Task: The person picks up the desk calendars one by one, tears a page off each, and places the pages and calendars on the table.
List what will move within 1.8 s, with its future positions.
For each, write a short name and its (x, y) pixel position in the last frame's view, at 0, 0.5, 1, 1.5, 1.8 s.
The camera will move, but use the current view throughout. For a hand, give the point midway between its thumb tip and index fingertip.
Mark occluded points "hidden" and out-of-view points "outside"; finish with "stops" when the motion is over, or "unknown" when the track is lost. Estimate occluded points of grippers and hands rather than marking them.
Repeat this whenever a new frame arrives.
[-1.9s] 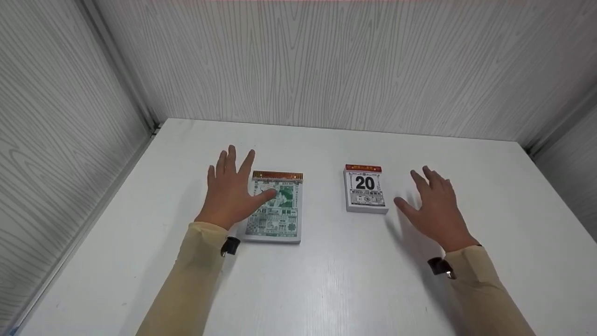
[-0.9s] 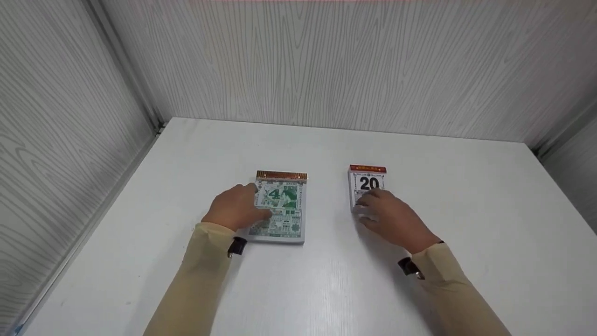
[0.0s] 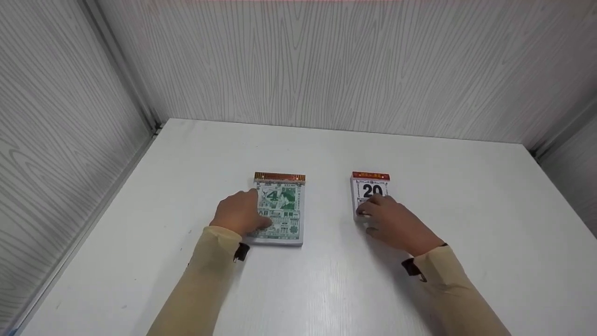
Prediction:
small tear-off calendar with red binding: (372, 195) (374, 201) (388, 205) (402, 209) (401, 209)
left hand: (261, 212) (261, 212) (261, 212) (252, 199) (253, 200)
right hand: (358, 219) (357, 215) (368, 217) (377, 216) (370, 215)

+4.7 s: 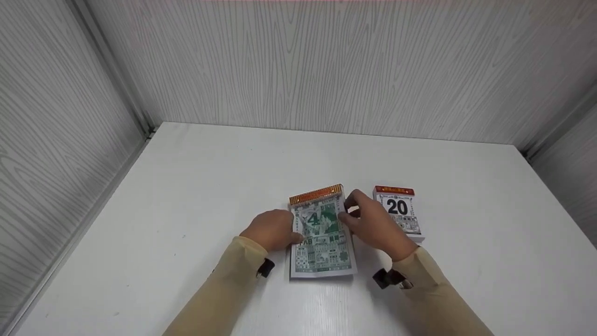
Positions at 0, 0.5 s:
left hand: (293, 235) (287, 223)
right hand: (336, 208) (339, 184)

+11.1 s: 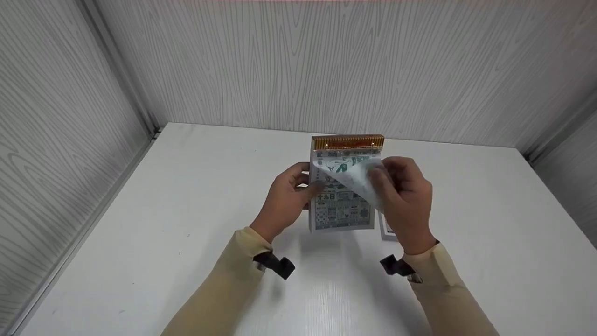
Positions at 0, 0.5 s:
thin calendar page with green number 4: (358, 176) (348, 184)
right hand: (370, 164) (336, 203)

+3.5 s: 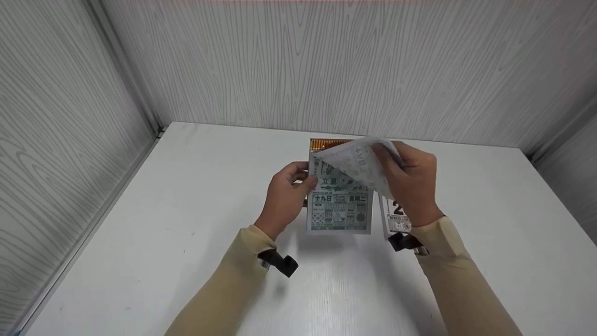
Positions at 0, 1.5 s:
right hand: (369, 144) (381, 137)

